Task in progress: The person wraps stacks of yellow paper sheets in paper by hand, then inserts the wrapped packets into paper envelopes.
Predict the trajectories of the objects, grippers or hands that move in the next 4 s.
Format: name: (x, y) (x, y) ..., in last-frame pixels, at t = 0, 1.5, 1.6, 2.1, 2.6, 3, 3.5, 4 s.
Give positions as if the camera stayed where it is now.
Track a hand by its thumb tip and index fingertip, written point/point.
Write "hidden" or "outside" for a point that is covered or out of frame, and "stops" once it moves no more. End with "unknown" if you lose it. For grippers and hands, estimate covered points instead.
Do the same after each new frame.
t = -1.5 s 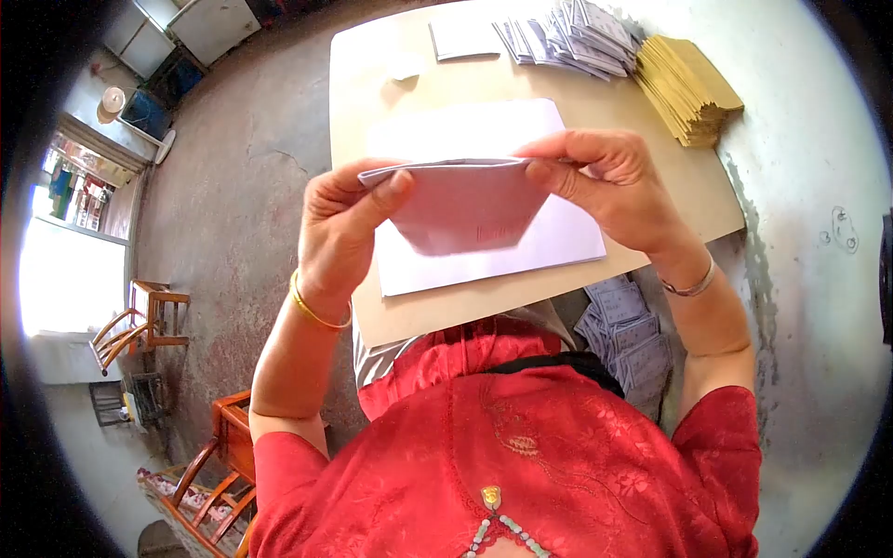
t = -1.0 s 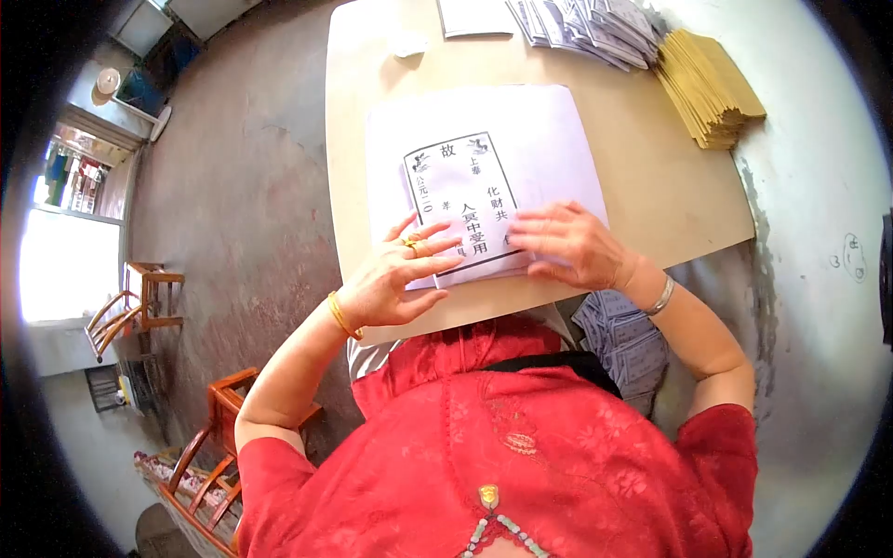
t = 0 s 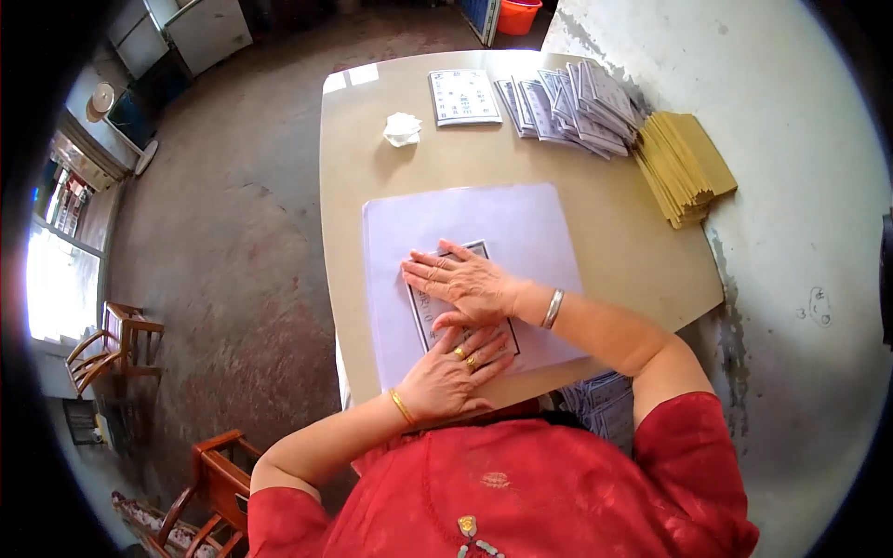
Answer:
white printed paper packet: (460, 304) (484, 111) stops
bundle of yellow paper sheets: (699, 152) (699, 152) (699, 152) (700, 152) (701, 150) (621, 162) (490, 284) (486, 284)
left hand: (492, 405)/(510, 354) (468, 386)/(465, 336) (466, 386)/(465, 339) (464, 387)/(468, 344) (465, 385)/(465, 344) (471, 385)/(472, 345) (455, 373)/(454, 344) (467, 357)/(456, 300)
right hand: (433, 328)/(406, 274) (543, 177)/(537, 175) (564, 200)/(562, 192) (707, 194)/(716, 174) (720, 182)/(718, 175) (659, 185)/(654, 160) (486, 357)/(466, 326) (509, 345)/(521, 276)

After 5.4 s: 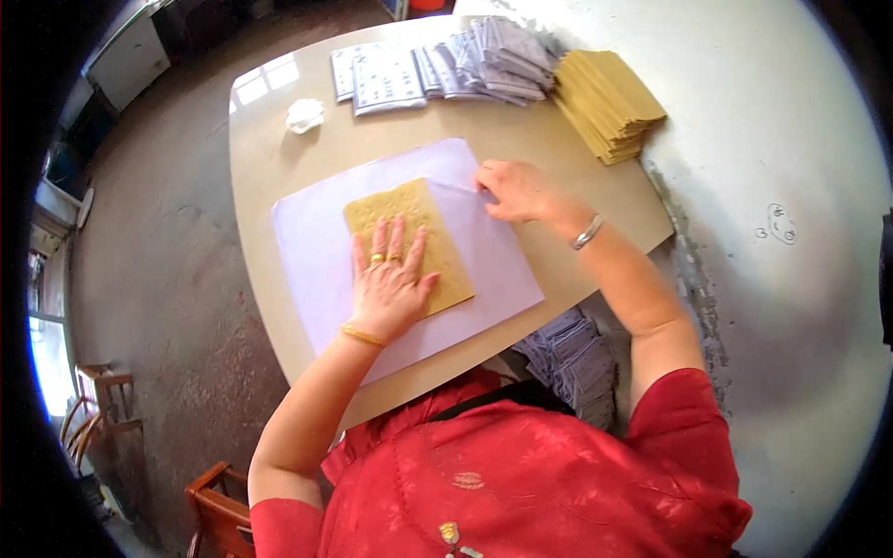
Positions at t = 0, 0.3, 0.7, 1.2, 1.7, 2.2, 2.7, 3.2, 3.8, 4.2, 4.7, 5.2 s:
bundle of yellow paper sheets: (409, 248) (407, 251) (406, 252) (406, 253) (406, 254) (384, 260) (374, 254) (373, 254) (373, 257) (376, 260) (378, 260) (383, 263)
white wrapping paper sheet: (405, 254) (406, 253) (407, 253) (409, 252) (408, 253) (381, 262) (383, 259) (379, 263) (384, 263) (386, 258) (381, 242) (383, 255)
right hand: (490, 202)/(485, 190) (488, 200)/(485, 198) (492, 214)/(494, 197) (494, 211)/(494, 204) (472, 216)/(473, 204) (424, 256)/(419, 246) (466, 347)/(455, 340) (393, 162)/(400, 128) (473, 297)/(469, 259) (419, 219)/(430, 215) (432, 221)/(442, 220) (421, 216)/(432, 207)

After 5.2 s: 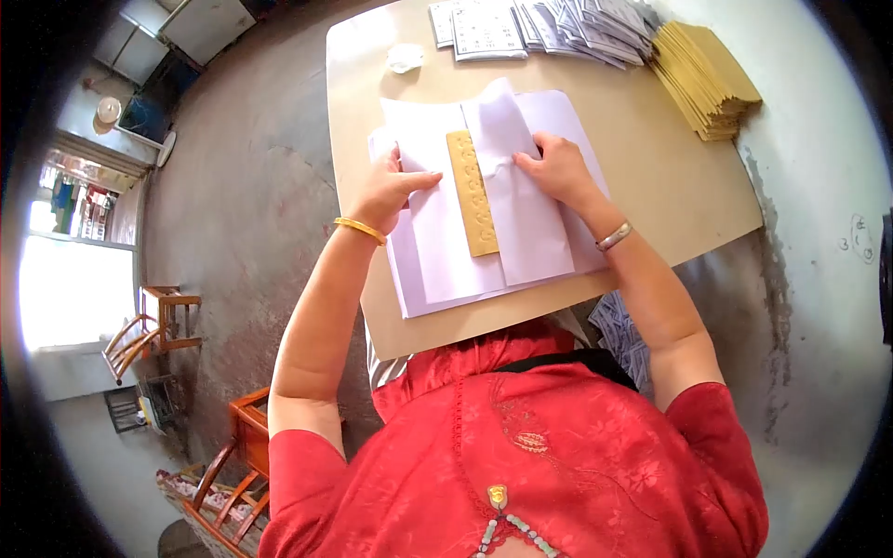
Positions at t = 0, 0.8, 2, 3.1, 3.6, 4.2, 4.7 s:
bundle of yellow paper sheets: (474, 193) hidden hidden hidden hidden (476, 133) (515, 146)
white wrapping paper sheet: (474, 195) (494, 188) (501, 192) (495, 158) (475, 107) (467, 174) (460, 224)
left hand: (444, 175)/(430, 143) (499, 180)/(474, 139) (495, 189)/(476, 136) (496, 191)/(493, 164) (453, 170)/(452, 161) (404, 187)/(407, 180) (420, 195)/(421, 175)
right hand: (517, 156)/(529, 150) (504, 168)/(530, 148) (509, 165)/(534, 160) (517, 164)/(518, 135) (580, 84)/(592, 22) (570, 215)/(566, 204) (547, 245)/(506, 177)

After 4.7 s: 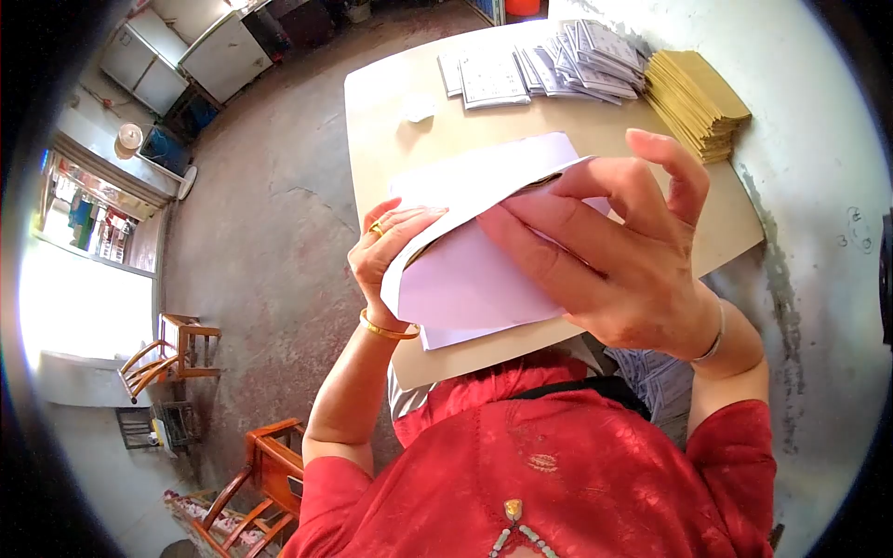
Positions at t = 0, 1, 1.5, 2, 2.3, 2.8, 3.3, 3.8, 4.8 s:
bundle of yellow paper sheets: (516, 191) (463, 212) (468, 210) (471, 227) (472, 237) (474, 255) (463, 238) (454, 223) (457, 241)
white wrapping paper sheet: (474, 258) (478, 247) (476, 253) (492, 256) (496, 262) (465, 237) (460, 222) (467, 246) (464, 275)
left hand: (440, 235)/(440, 218) (438, 236)/(434, 222) (433, 235)/(433, 223) (449, 238)/(447, 223) (448, 240)/(451, 229) (440, 240)/(442, 231) (436, 246)/(438, 240) (426, 240)/(425, 230) (432, 245)/(431, 233)
right hand: (543, 270)/(506, 217) (537, 259)/(502, 213) (530, 260)/(498, 220) (558, 287)/(501, 235) (570, 294)/(517, 256) (524, 252)/(511, 235) (506, 222)/(506, 209) (520, 281)/(506, 278) (526, 310)/(507, 274)

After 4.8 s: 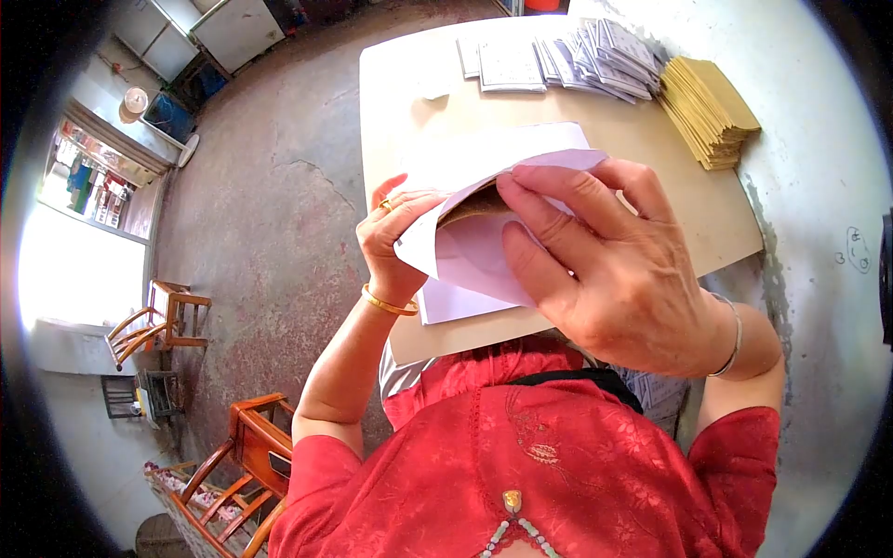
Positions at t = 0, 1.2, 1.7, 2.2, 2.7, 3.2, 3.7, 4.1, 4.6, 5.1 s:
bundle of yellow paper sheets: (477, 205) hidden (494, 223) (476, 231) (483, 215) (467, 225) hidden hidden hidden hidden
white wrapping paper sheet: (481, 240) (500, 215) (477, 203) (474, 206) (481, 207) (468, 204) (472, 209) (460, 194) (476, 183) (495, 185)
left hand: (447, 212)/(448, 199) (458, 225)/(460, 214) (455, 221)/(460, 210) (457, 225)/(459, 215) (459, 230)/(461, 220) (458, 226)/(462, 215) (460, 233)/(463, 220) (465, 227)/(460, 220) (467, 222)/(463, 215) (462, 213)/(457, 207)
right hand: (548, 274)/(533, 234) (544, 243)/(549, 228) (542, 219)/(518, 204) (543, 223)/(517, 211) (522, 220)/(522, 206) (521, 224)/(509, 212) (521, 217)/(521, 206) (494, 215)/(478, 194) (501, 243)/(512, 237) (515, 234)/(510, 216)

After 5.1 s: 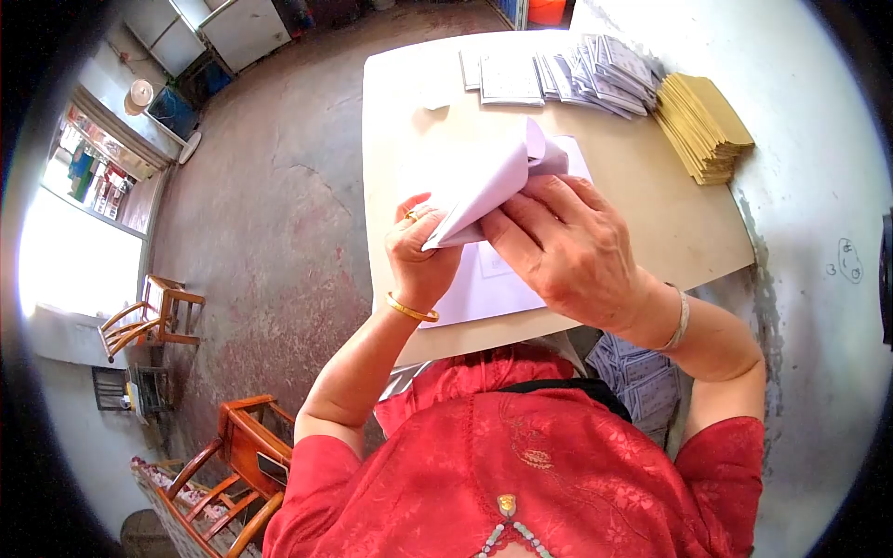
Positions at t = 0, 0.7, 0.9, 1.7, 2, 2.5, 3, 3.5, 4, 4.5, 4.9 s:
white wrapping paper sheet: (491, 193) (501, 196) (493, 191) (496, 231) (508, 256) (515, 277) (508, 281) (506, 283) (501, 283) (483, 261) (486, 258)
left hand: (459, 219)/(454, 213) (473, 224)/(475, 216) (472, 230)/(471, 222) (485, 254)/(482, 235) (495, 280)/(489, 242) (490, 293)/(494, 266) (490, 297)/(495, 275) (482, 299)/(489, 278) (483, 303)/(490, 282) (467, 278)/(472, 259) (470, 272)/(476, 255)
right hand: (508, 238)/(504, 220) (503, 244)/(497, 232) (494, 248)/(487, 233) (543, 200)/(510, 190) (570, 228)/(503, 219) (565, 251)/(524, 230) (561, 226)/(527, 223) (548, 247)/(532, 241) (560, 281)/(522, 280) (549, 262)/(559, 244) (541, 214)/(550, 208)

